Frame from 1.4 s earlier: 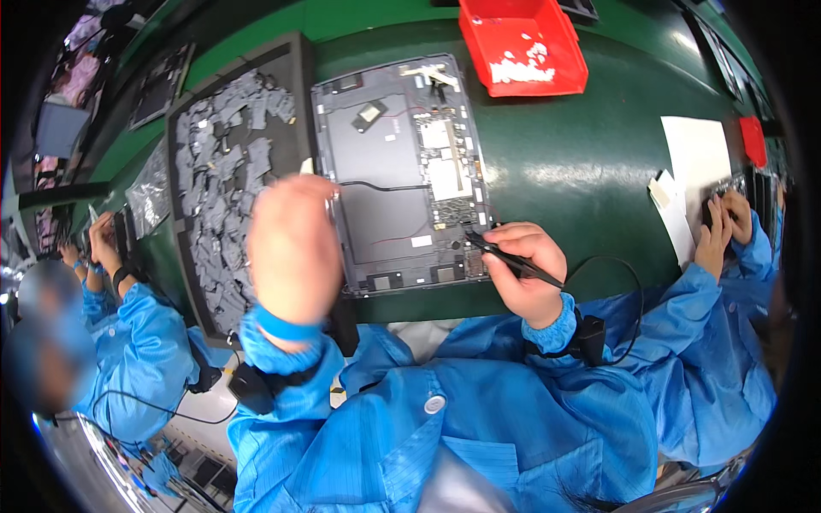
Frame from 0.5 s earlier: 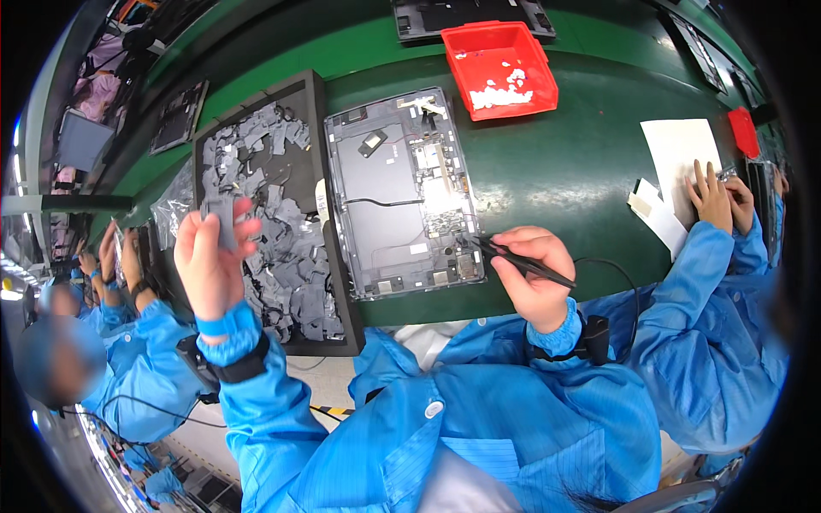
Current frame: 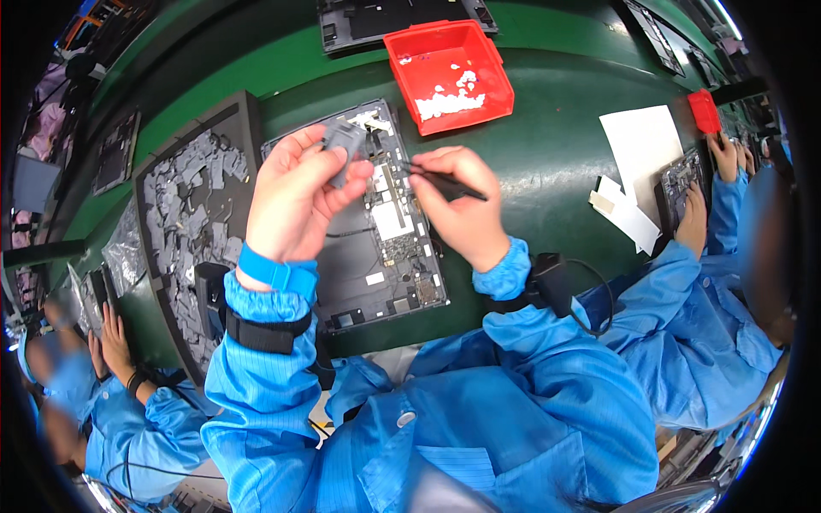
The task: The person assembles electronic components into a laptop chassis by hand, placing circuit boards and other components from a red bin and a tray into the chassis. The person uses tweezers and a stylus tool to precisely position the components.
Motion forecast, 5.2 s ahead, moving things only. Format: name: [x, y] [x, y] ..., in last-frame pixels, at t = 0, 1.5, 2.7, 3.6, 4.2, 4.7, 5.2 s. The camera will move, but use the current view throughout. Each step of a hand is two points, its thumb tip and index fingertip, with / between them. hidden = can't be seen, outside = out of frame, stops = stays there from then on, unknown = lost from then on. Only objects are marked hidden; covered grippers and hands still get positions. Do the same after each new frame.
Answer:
black tweezers: [445, 182] [463, 166] [454, 179] [435, 204] [430, 204] [462, 261] [526, 257]
gray laptop chassis: [363, 224] [363, 224] [363, 224] [363, 224] [363, 224] [363, 224] [388, 218]
small gray board with ribbon cable: [341, 144] [358, 106] [359, 119] [360, 121] [363, 117] [349, 120] [349, 120]
left hand: [331, 144]/[338, 135] [360, 137]/[344, 111] [362, 145]/[346, 118] [372, 157]/[338, 117] [373, 163]/[345, 104] [316, 169]/[284, 129] [287, 193]/[253, 172]
right hand: [415, 180]/[423, 168] [438, 170]/[453, 158] [422, 175]/[441, 173] [414, 190]/[432, 190] [408, 186]/[426, 188] [450, 265]/[451, 261] [476, 280]/[478, 252]

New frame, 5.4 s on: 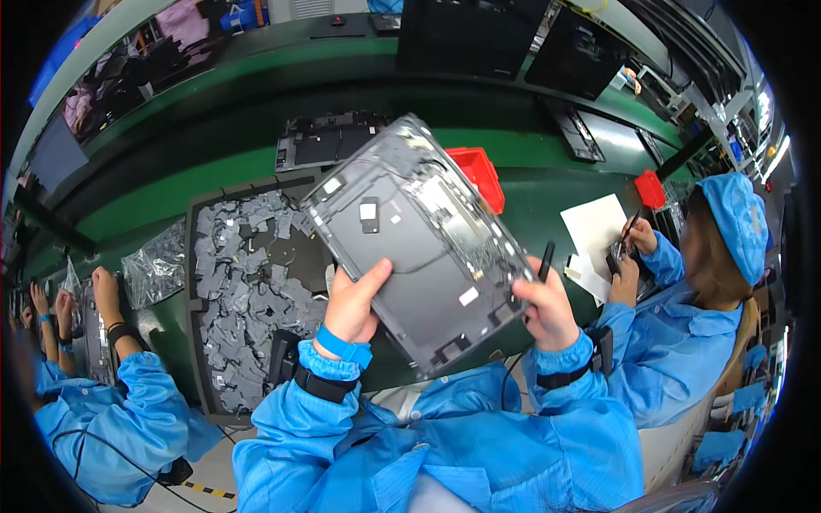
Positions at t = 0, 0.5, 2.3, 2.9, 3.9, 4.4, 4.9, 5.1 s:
black tweezers: [545, 264] hidden [476, 232] [458, 228] [442, 331] [439, 336] [459, 172] [520, 194]
gray laptop chassis: [421, 244] [238, 140] [197, 174] stops
gray laptop chassis: [328, 141] hidden [408, 240] [387, 274] stops
red plastic bin: [476, 177] [476, 177] [476, 177] [476, 177] [476, 177] [476, 177] [455, 179] [470, 198]
left hand: [383, 258]/[372, 236] [280, 269]/[277, 255] [336, 282]/[331, 260] [419, 311]/[424, 305] [418, 319]/[421, 311] [422, 317]/[423, 312] [421, 321]/[417, 319] [421, 323]/[420, 320]
right hand: [515, 281]/[508, 266] [287, 106]/[293, 107] [450, 252]/[452, 242] [458, 233]/[468, 228] [437, 324]/[440, 315] [438, 320]/[443, 314] [469, 181]/[478, 176] [494, 190]/[499, 197]

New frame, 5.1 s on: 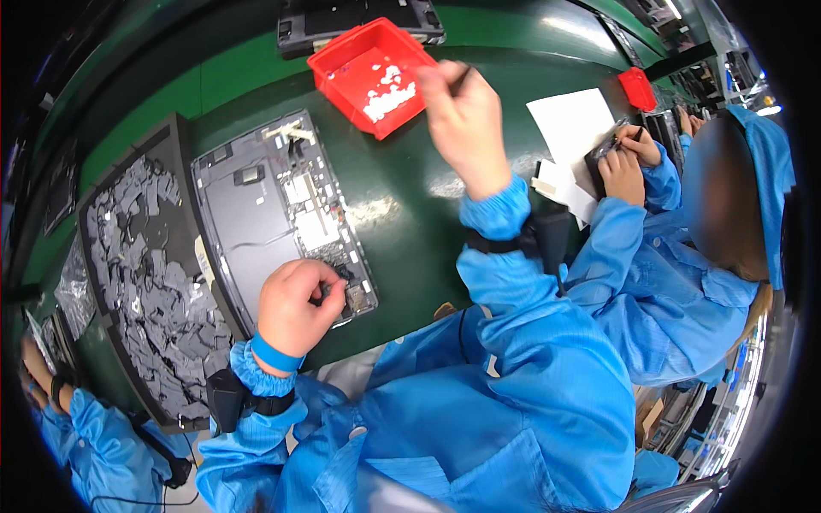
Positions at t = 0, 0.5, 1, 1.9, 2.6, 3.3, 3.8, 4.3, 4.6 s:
black tweezers: [458, 81] [400, 272] [396, 280] [392, 298] [419, 276] [400, 300] [398, 285] [411, 280] [426, 213]
small gray board with ribbon cable: hidden hidden hidden hidden hidden hidden hidden [135, 281] [166, 242]
left hand: [336, 286]/[331, 284] [322, 290]/[326, 280] [324, 297]/[329, 288] [343, 317]/[346, 305] [343, 321]/[345, 310] [347, 324]/[348, 311] [175, 284]/[163, 259] [135, 284]/[124, 278] [177, 254]/[164, 228]
right hand: [413, 79]/[425, 90] [364, 288]/[371, 271] [359, 290]/[370, 276] [360, 293]/[374, 286] [380, 285]/[399, 267] [365, 299]/[382, 286] [370, 288]/[389, 277] [379, 287]/[398, 272] [380, 220]/[405, 198]

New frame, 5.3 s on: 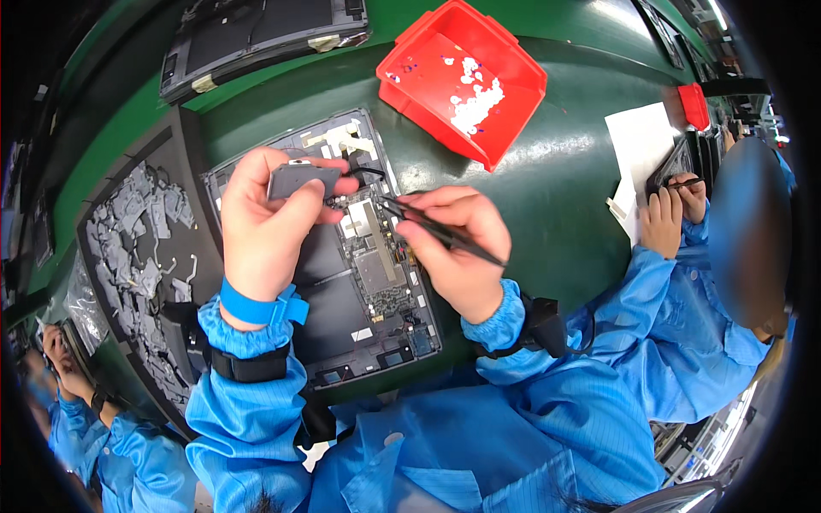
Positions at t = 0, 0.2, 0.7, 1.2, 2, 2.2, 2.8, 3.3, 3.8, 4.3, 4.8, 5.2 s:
black tweezers: [445, 232] [474, 212] [470, 213] [455, 218] [448, 233] [441, 237] [425, 246] [473, 247] [440, 225] hidden hidden outside
gray laptop chassis: [331, 254] [331, 254] [331, 254] [331, 254] [331, 254] [331, 254] [331, 254] [331, 254] [335, 248] outside outside outside
gray laptop chassis: [263, 37] [263, 37] [263, 37] [263, 37] [263, 37] [263, 37] [263, 37] [263, 37] [263, 37] [263, 37] [263, 37] [109, 101]
small gray board with ribbon cable: [303, 181] [316, 168] [322, 164] [334, 164] [333, 159] [333, 159] [334, 156] [317, 153] [317, 153] [317, 153] hidden hidden
left hand: [314, 180]/[310, 168] [322, 185]/[320, 161] [323, 179]/[319, 148] [344, 181]/[331, 152] [338, 176]/[320, 155] [339, 175]/[316, 154] [350, 190]/[323, 121] [334, 188]/[318, 137] [302, 311]/[275, 288] [267, 313]/[251, 300] [267, 328]/[243, 309] [262, 330]/[238, 310]
right hand: [401, 228]/[429, 218] [434, 217]/[463, 203] [428, 222]/[453, 208] [415, 206]/[440, 212] [403, 217]/[434, 218] [399, 217]/[428, 223] [393, 226]/[419, 233] [445, 242]/[444, 234] [391, 265]/[393, 226] unknown

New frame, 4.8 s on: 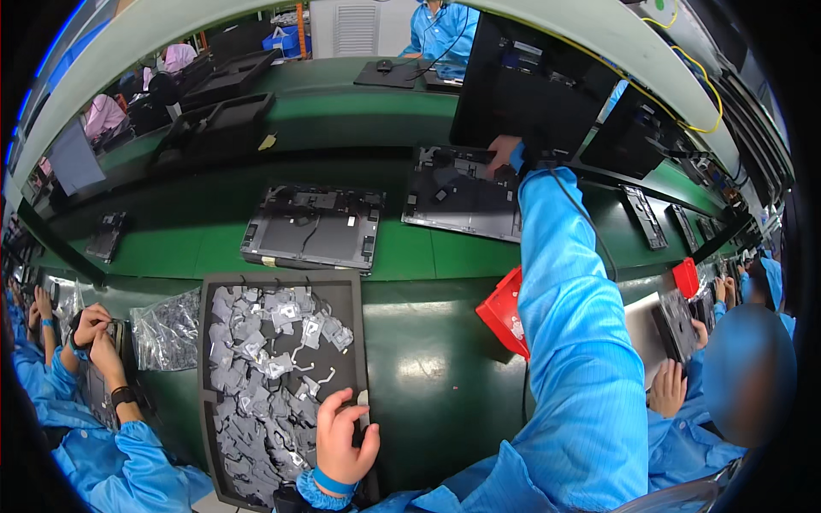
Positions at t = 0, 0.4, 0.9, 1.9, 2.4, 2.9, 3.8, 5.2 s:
black tweezers: [489, 135] [421, 138] [354, 146] [480, 431] [473, 441] [472, 464] [506, 330] [495, 453]
gray laptop chassis: [467, 192] [415, 204] stops
gray laptop chassis: [313, 228] [304, 228] [305, 211] [426, 393] stops
red plastic bin: [505, 312] [505, 312] [505, 312] [505, 312] [505, 312] [505, 312] [517, 297] [530, 305]
left hand: [370, 427]/[362, 410] [368, 427]/[359, 409] [370, 428]/[362, 411] [455, 429]/[462, 423] [448, 439]/[451, 435] [451, 440]/[457, 436] [452, 442]/[457, 437] [444, 457]/[456, 449]
right hand: [487, 170]/[489, 161] [352, 207]/[361, 188] [350, 175]/[353, 170] [468, 439]/[473, 422] [465, 437]/[468, 431] [465, 445]/[472, 442] [504, 339]/[516, 333] [471, 453]/[484, 444]

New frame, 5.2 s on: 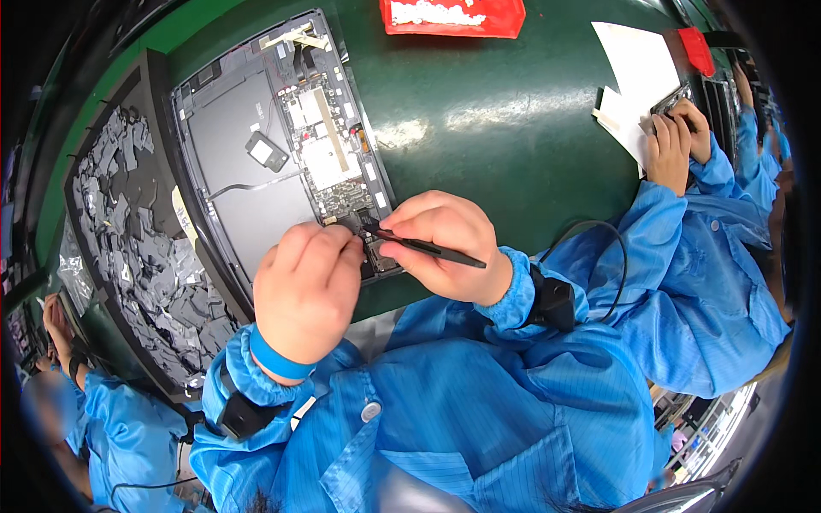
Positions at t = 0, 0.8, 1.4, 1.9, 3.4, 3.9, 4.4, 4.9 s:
black tweezers: [426, 248] [432, 254] [425, 258] [431, 253] [378, 119] [406, 91] [412, 95] [417, 102]
left hand: [348, 265]/[355, 247] [374, 277]/[372, 260] [158, 305]/[166, 254] [153, 150]/[158, 115] [276, 62]/[261, 43] [274, 64]/[262, 42] [279, 63]/[264, 43] [287, 66]/[271, 45]
right hand: [384, 252]/[399, 232] [388, 257]/[404, 242] [392, 252]/[410, 244] [399, 249]/[418, 241] [353, 120]/[371, 101] [388, 86]/[399, 89] [382, 90]/[401, 99] [380, 90]/[404, 105]

